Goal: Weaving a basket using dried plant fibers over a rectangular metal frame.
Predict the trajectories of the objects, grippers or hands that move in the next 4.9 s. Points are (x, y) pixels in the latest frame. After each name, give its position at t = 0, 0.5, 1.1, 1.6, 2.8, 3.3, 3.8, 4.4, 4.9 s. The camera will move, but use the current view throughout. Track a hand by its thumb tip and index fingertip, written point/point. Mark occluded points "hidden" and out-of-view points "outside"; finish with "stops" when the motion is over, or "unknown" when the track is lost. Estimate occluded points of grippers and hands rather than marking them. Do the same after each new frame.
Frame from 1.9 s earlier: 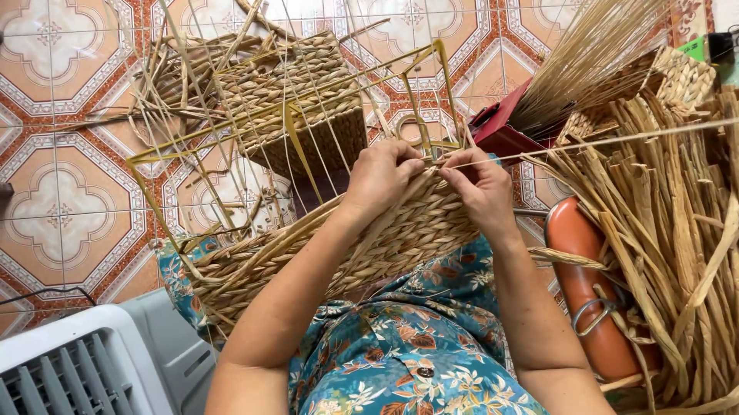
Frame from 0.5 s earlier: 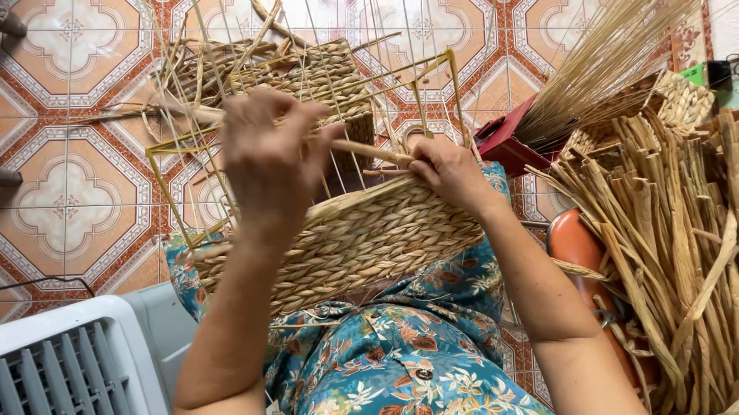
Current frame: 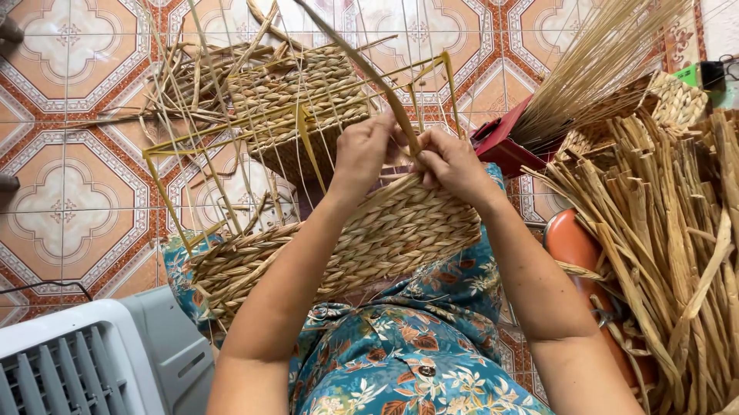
thick dried fiber weaving strand: (364, 67) (276, 178) (276, 193) (270, 159) (280, 121) (296, 88) (304, 98) (242, 193) (277, 216)
left hand: (394, 117)/(401, 130) (376, 174)/(366, 165) (385, 176)/(388, 163) (364, 156)/(363, 148) (389, 163)/(382, 159) (380, 175)/(382, 164) (386, 130)/(392, 133) (309, 162)/(265, 116) (359, 188)/(346, 189)
right hand: (421, 153)/(417, 153) (410, 155)/(412, 149) (409, 157)/(401, 147) (392, 167)/(393, 159) (397, 173)/(396, 164) (404, 163)/(400, 153) (404, 166)/(398, 161) (398, 175)/(384, 167) (392, 155)/(396, 155)

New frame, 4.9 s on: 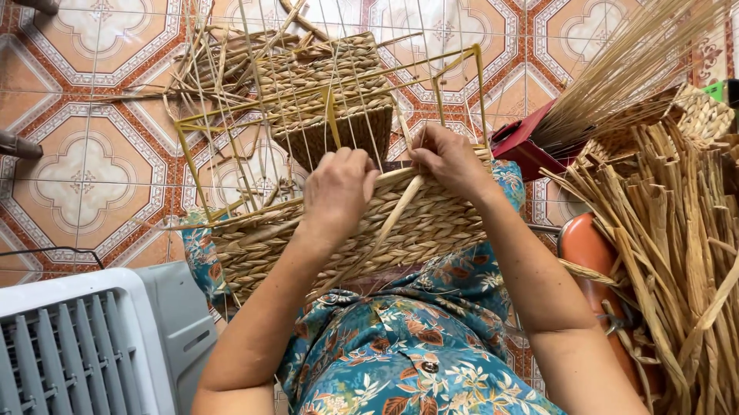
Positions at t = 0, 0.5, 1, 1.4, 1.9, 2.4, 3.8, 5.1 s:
thick dried fiber weaving strand: (294, 203) (289, 206) (343, 71) (283, 141) (289, 193) (293, 195) (302, 126) (293, 193)
left hand: (378, 180)/(365, 180) (372, 184)/(372, 169) (391, 149)/(408, 149) (392, 166)/(391, 146) (383, 180)/(382, 171) (390, 175)/(378, 197) (373, 124)/(381, 136) (196, 211)/(156, 183)
right hand: (413, 150)/(417, 150) (407, 179)/(400, 157) (411, 159)/(410, 154) (397, 171)/(393, 167) (399, 157)/(400, 154) (399, 158)/(399, 158) (397, 160)/(392, 157) (378, 155)/(379, 157)

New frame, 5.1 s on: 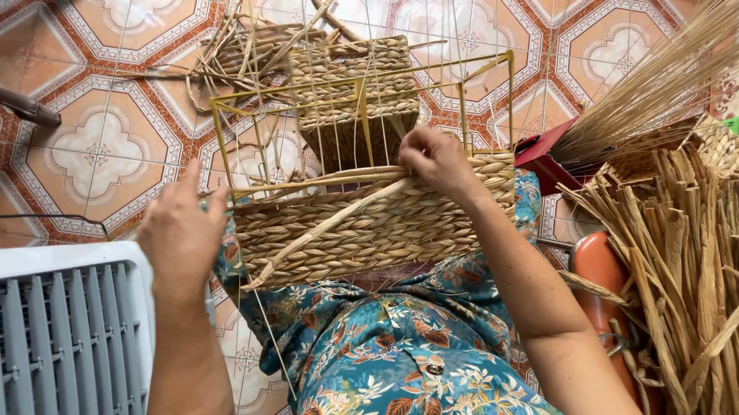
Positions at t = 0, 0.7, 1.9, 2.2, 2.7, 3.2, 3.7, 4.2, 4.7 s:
thick dried fiber weaving strand: (318, 181) (284, 173) (296, 181) (298, 177) (356, 67) (377, 73) (359, 117) (308, 165) (270, 224)
left hand: (223, 188)/(186, 156) (361, 179)/(366, 168) (381, 201)/(367, 177) (351, 191)/(343, 186) (384, 175)/(379, 166) (366, 142)/(362, 120) (338, 185)/(348, 182) (315, 198)/(318, 191) (225, 318)/(231, 323)
right hand: (406, 151)/(406, 153) (393, 178)/(386, 162) (403, 143)/(406, 136) (374, 187)/(372, 171) (390, 156)/(399, 146) (378, 168)/(376, 169) (378, 165)/(375, 153) (385, 168)/(382, 143) (435, 147)/(427, 137)

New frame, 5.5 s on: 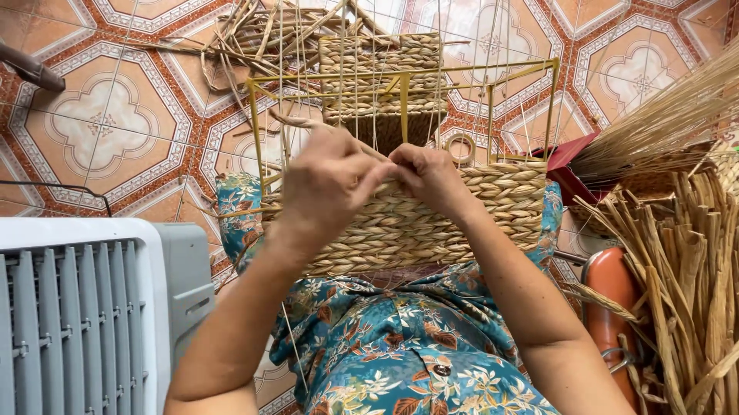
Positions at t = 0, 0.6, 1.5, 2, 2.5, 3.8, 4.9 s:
left hand: (391, 171)/(378, 165) (399, 166)/(407, 154) (335, 175)/(322, 164) (377, 138)/(377, 150) (346, 186)/(342, 171) (356, 166)/(355, 163) (310, 175)/(297, 161)
right hand: (390, 168)/(392, 165) (391, 166)/(389, 163) (373, 181)/(374, 173) (390, 166)/(387, 161) (374, 180)/(371, 172) (363, 167)/(366, 167) (340, 176)/(344, 174)

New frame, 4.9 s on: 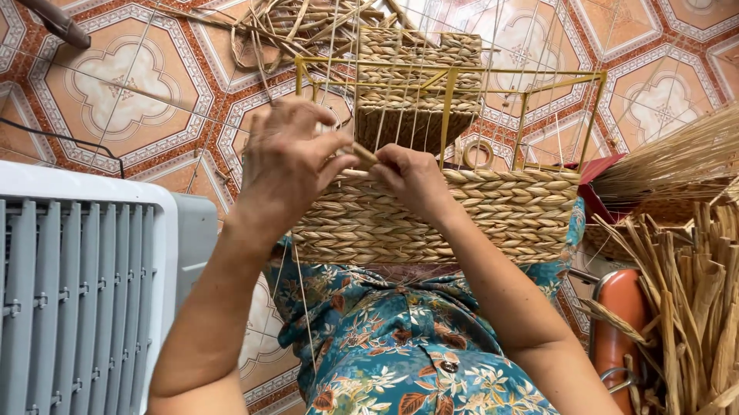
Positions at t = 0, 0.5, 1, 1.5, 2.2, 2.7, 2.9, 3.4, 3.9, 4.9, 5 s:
long thin dried fiber strand: hidden hidden hidden hidden hidden hidden hidden (689, 310) (694, 307) (413, 238) (381, 230)
left hand: (355, 161)/(345, 146) (383, 130)/(373, 139) (350, 174)/(350, 145) (340, 175)/(347, 168) (365, 149)/(361, 146) (332, 177)/(314, 180) (320, 177)/(304, 180) (268, 174)/(267, 169) (254, 162)/(250, 161) unknown
right hand: (373, 168)/(377, 166) (393, 157)/(391, 154) (375, 171)/(370, 163) (399, 133)/(401, 130) (375, 156)/(373, 152) (361, 157)/(363, 152) (364, 158)/(361, 141) (665, 245)/(662, 236) (679, 240)/(686, 238) (392, 166)/(382, 156) (377, 158)/(371, 142)

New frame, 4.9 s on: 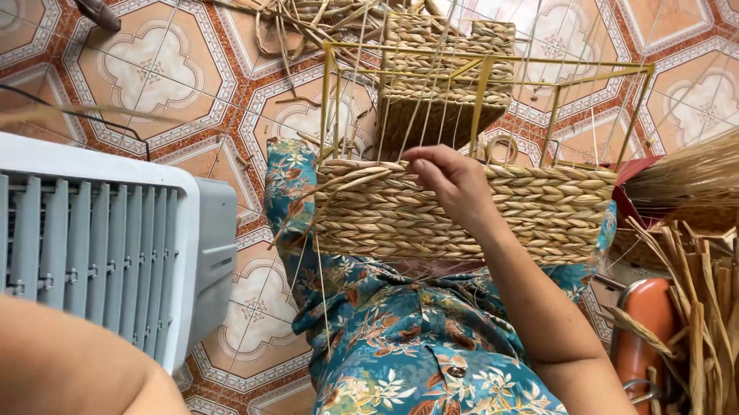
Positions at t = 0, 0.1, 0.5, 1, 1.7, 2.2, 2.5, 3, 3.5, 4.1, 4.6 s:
long thin dried fiber strand: (435, 237) (403, 228) (266, 187) (258, 178) (255, 186) (248, 196) (248, 199) (253, 228) (250, 201) (261, 187) (320, 96)
right hand: (418, 163)/(408, 153) (403, 154)/(397, 138) (394, 160)/(397, 158) (403, 192)/(405, 188) (385, 136)/(386, 140) (368, 156)/(375, 149) (378, 153)/(381, 147) (368, 160)/(361, 157) (376, 144)/(374, 135) (353, 153)/(360, 147) (364, 152)/(364, 147)

